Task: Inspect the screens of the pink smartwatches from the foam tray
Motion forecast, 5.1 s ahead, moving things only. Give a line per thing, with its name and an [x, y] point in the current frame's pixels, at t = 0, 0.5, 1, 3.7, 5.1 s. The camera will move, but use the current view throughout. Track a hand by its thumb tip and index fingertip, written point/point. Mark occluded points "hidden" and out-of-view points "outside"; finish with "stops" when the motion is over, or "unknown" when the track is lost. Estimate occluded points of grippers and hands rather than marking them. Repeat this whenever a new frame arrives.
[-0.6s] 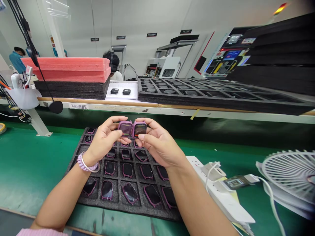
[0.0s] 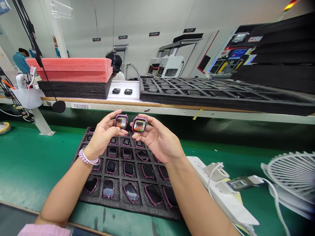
pink smartwatch: [121, 121] [119, 120] [118, 121] hidden [87, 149]
pink smartwatch: [139, 125] [139, 124] [142, 123] [139, 131] [97, 150]
right hand: [150, 117]/[138, 116] [139, 132]/[138, 116] [140, 131]/[141, 115] [144, 130]/[139, 125] [124, 154]/[127, 154]

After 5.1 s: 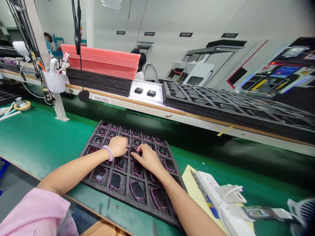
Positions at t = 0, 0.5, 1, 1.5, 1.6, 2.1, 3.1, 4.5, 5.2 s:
pink smartwatch: hidden [125, 137] [127, 141] [128, 141] [128, 141] [129, 141] [129, 142] [133, 140] [133, 142]
pink smartwatch: [134, 151] [138, 143] [138, 145] [139, 145] stops
left hand: [128, 150]/[127, 146] [131, 140]/[127, 136] [130, 145]/[129, 137] [130, 145]/[130, 138] [131, 145]/[131, 138] [131, 146]/[131, 138] [131, 147]/[131, 139] [132, 141]/[131, 134] [133, 145]/[132, 138]
right hand: [134, 153]/[137, 154] [140, 144]/[135, 138] [139, 148]/[136, 140] [139, 151]/[137, 141] [139, 151]/[137, 141] [139, 151]/[137, 141] [139, 152]/[137, 142] [144, 144]/[139, 138] [139, 147]/[137, 141]

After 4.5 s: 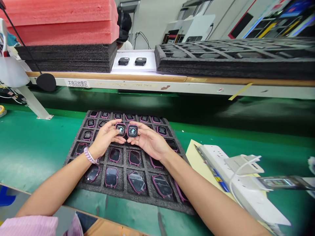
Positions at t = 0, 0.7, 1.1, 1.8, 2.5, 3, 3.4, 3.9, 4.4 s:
left hand: [121, 130]/[121, 121] [123, 135]/[122, 125] [124, 134]/[122, 126] [122, 138]/[122, 125] [126, 132]/[121, 127] [121, 137]/[122, 124] [126, 137]/[122, 124] [124, 134]/[122, 125] [121, 134]/[122, 122]
right hand: [136, 130]/[130, 124] [131, 136]/[129, 128] [131, 140]/[128, 128] [131, 139]/[129, 127] [133, 138]/[129, 128] [134, 141]/[129, 127] [131, 140]/[129, 127] stops

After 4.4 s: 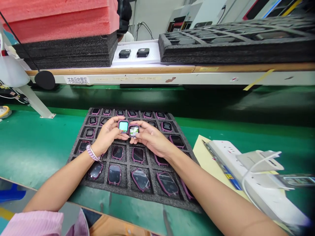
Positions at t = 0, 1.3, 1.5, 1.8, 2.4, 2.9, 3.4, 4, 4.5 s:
left hand: [123, 131]/[124, 118] [129, 134]/[123, 117] [130, 132]/[122, 117] [130, 128]/[122, 117] [124, 127]/[123, 114] [126, 132]/[123, 115] [126, 133]/[124, 117] [125, 128]/[124, 119] [124, 130]/[125, 121]
right hand: [134, 136]/[130, 124] [133, 139]/[130, 124] [133, 139]/[130, 124] [133, 139]/[130, 124] [134, 133]/[133, 123] [135, 135]/[133, 122] [135, 137]/[132, 122] [136, 128]/[134, 122] [135, 129]/[135, 123]

